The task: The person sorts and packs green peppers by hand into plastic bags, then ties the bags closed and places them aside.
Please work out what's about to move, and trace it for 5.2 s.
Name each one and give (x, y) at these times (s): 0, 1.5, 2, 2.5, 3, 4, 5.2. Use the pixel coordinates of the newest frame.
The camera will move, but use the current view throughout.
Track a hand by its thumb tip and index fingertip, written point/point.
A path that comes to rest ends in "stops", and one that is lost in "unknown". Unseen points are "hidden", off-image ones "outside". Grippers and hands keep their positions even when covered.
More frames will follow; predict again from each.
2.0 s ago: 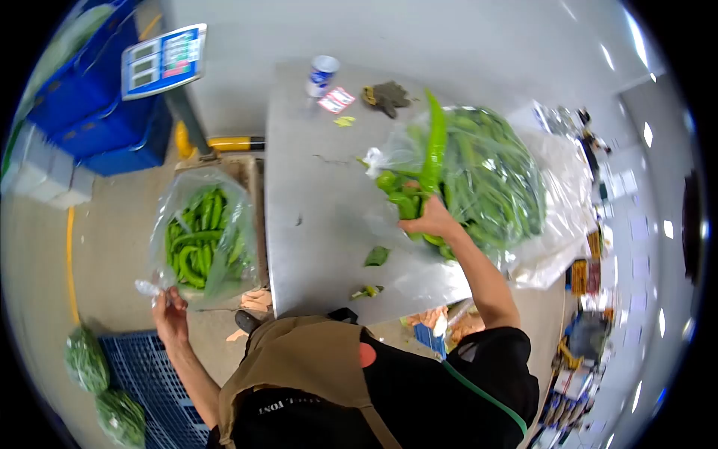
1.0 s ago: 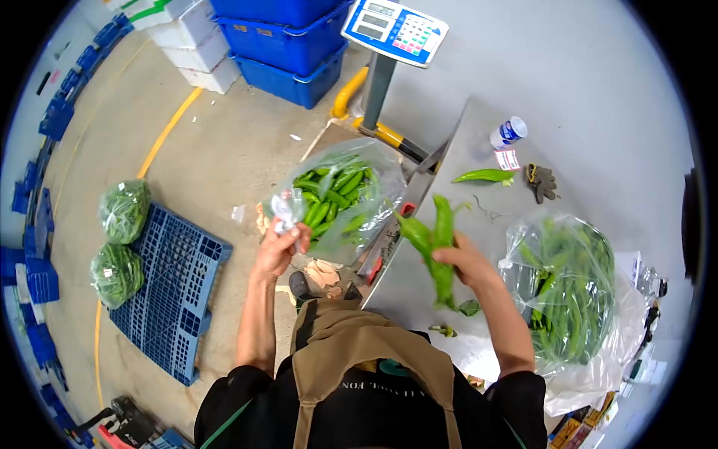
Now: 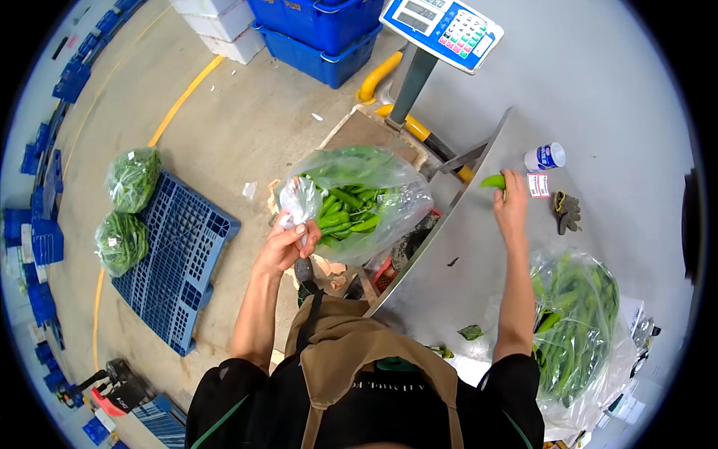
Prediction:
smaller clear bag of green peppers: (357, 205) (388, 218) (386, 218) (394, 221) (391, 220) (385, 228) (339, 223)
large clear bag of green peppers: (570, 326) (572, 332) (571, 330) (570, 331) (568, 332) (582, 349) (565, 332)
handful of green peppers: hidden hidden hidden (544, 282) (529, 288) (574, 318) (444, 328)
left hand: (302, 227)/(303, 191) (320, 214)/(315, 195) (316, 227)/(309, 204) (334, 221)/(325, 199) (327, 228)/(320, 201) (325, 226)/(322, 198) (287, 254)/(306, 209)
right hand: (501, 194)/(501, 174) (563, 297)/(578, 304) (565, 291)/(579, 298) (547, 271)/(568, 281) (526, 284)/(538, 275) (577, 309)/(587, 293) (430, 309)/(414, 295)

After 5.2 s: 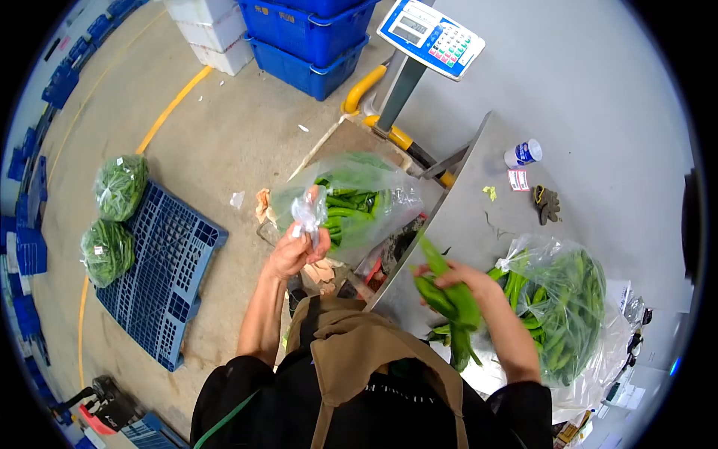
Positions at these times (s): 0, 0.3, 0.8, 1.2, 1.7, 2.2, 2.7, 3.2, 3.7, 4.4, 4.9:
smaller clear bag of green peppers: (350, 207) (334, 195) (363, 190) (374, 201) (351, 197) (378, 204) (379, 206) (372, 203) (353, 200) (357, 204) (336, 207)
handful of green peppers: (451, 301) (358, 223) hidden hidden hidden hidden hidden hidden hidden hidden hidden
handful of green peppers: hidden hidden hidden hidden (500, 291) (502, 283) (488, 275) (512, 306) (496, 336) (432, 282) (349, 202)
left hand: (305, 234)/(316, 197) (292, 252)/(313, 210) (292, 198)/(303, 184) (298, 199)/(309, 186) (311, 186)/(318, 167) (314, 191)/(320, 172) (321, 198)/(326, 178) (310, 196)/(317, 178) (312, 199)/(314, 176) (302, 208)/(309, 194) (294, 250)/(309, 209)
right hand: (437, 283)/(419, 274) (337, 191)/(334, 198) (435, 231)/(427, 224) (502, 290)/(519, 287) (503, 268)/(522, 263) (521, 269)/(523, 271) (491, 264)/(521, 269) (516, 294)/(509, 286) (510, 335)/(487, 323) (446, 272)/(416, 272) (355, 189)/(343, 194)

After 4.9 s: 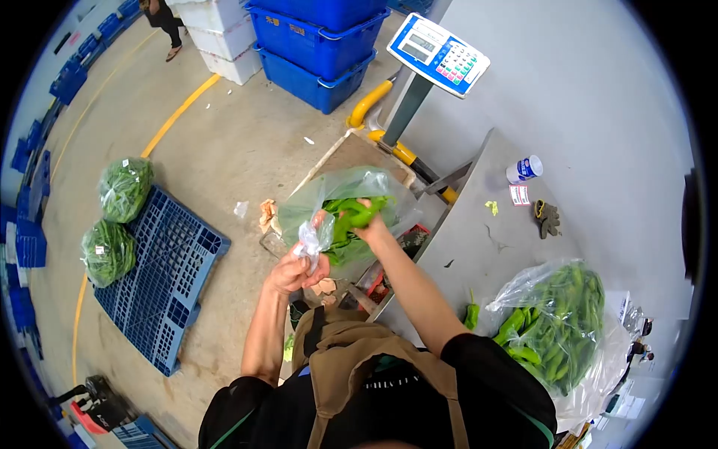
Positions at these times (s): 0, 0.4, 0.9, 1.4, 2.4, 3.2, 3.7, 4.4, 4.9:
smaller clear bag of green peppers: (346, 217) (372, 221) (395, 234) (380, 224) (362, 228) (370, 210) (392, 231) (394, 225) (393, 223)
curved green pepper: (471, 315) (471, 315) (478, 344) hidden hidden hidden hidden hidden hidden
handful of green peppers: hidden hidden (510, 327) (502, 331) (497, 350) hidden hidden hidden hidden
left hand: (304, 257)/(318, 219) (300, 224)/(313, 211) (327, 226)/(336, 205) (321, 228)/(326, 209) (338, 240)/(330, 208) (272, 186)/(283, 175) (314, 197)/(320, 178) (322, 214)/(329, 216) (324, 217)/(330, 217)
right hand: (361, 201)/(348, 207) (429, 272)/(433, 262) (499, 325)/(509, 326) (508, 317)/(527, 313) (512, 342)/(505, 310) (413, 232)/(409, 220) (516, 328)/(518, 321) (560, 305)/(566, 310) (550, 301)/(557, 306)

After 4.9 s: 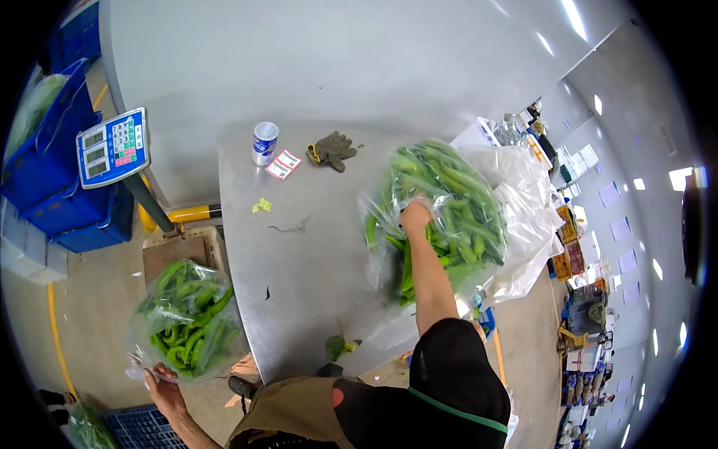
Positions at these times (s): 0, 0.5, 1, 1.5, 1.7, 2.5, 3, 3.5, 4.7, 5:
smaller clear bag of green peppers: (188, 320) (185, 324) (185, 329) (166, 348) (168, 349) (186, 323) (183, 325) (176, 318) (187, 315) (187, 315)
handful of long green peppers: hidden (391, 238) (400, 266) (349, 282) (313, 266) (330, 322) (324, 320) (215, 334) hidden hidden
long green pepper: (406, 275) (406, 275) (406, 275) (406, 275) (406, 275) (334, 343) (341, 338) hidden hidden hidden
left hand: (144, 371)/(151, 364) (145, 377)/(151, 369) (149, 378)/(144, 366) (146, 379)/(141, 361) (150, 371)/(135, 364) (196, 334)/(194, 329) (180, 299)/(178, 298) (146, 245)/(154, 246) (333, 314)/(337, 305) (381, 236)/(381, 220)
right hand: (400, 209)/(413, 205) (387, 227)/(400, 223) (395, 266)/(390, 263) (361, 309)/(354, 289) (314, 275)/(307, 275) (345, 357)/(351, 320) (337, 350)/(333, 315) (220, 336)/(215, 334) (380, 272)/(371, 267) (406, 263)/(414, 244)

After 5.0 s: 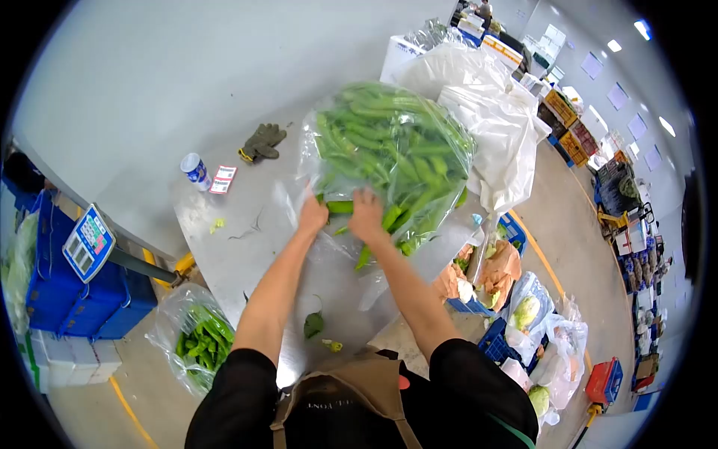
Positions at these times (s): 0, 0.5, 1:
double handful of green peppers: (370, 219) (391, 224) (386, 237)
left hand: (322, 201)/(317, 185) (373, 223)/(373, 204) (380, 236)/(376, 214)
right hand: (360, 216)/(361, 193) (412, 224)/(430, 208) (401, 216)/(390, 218)

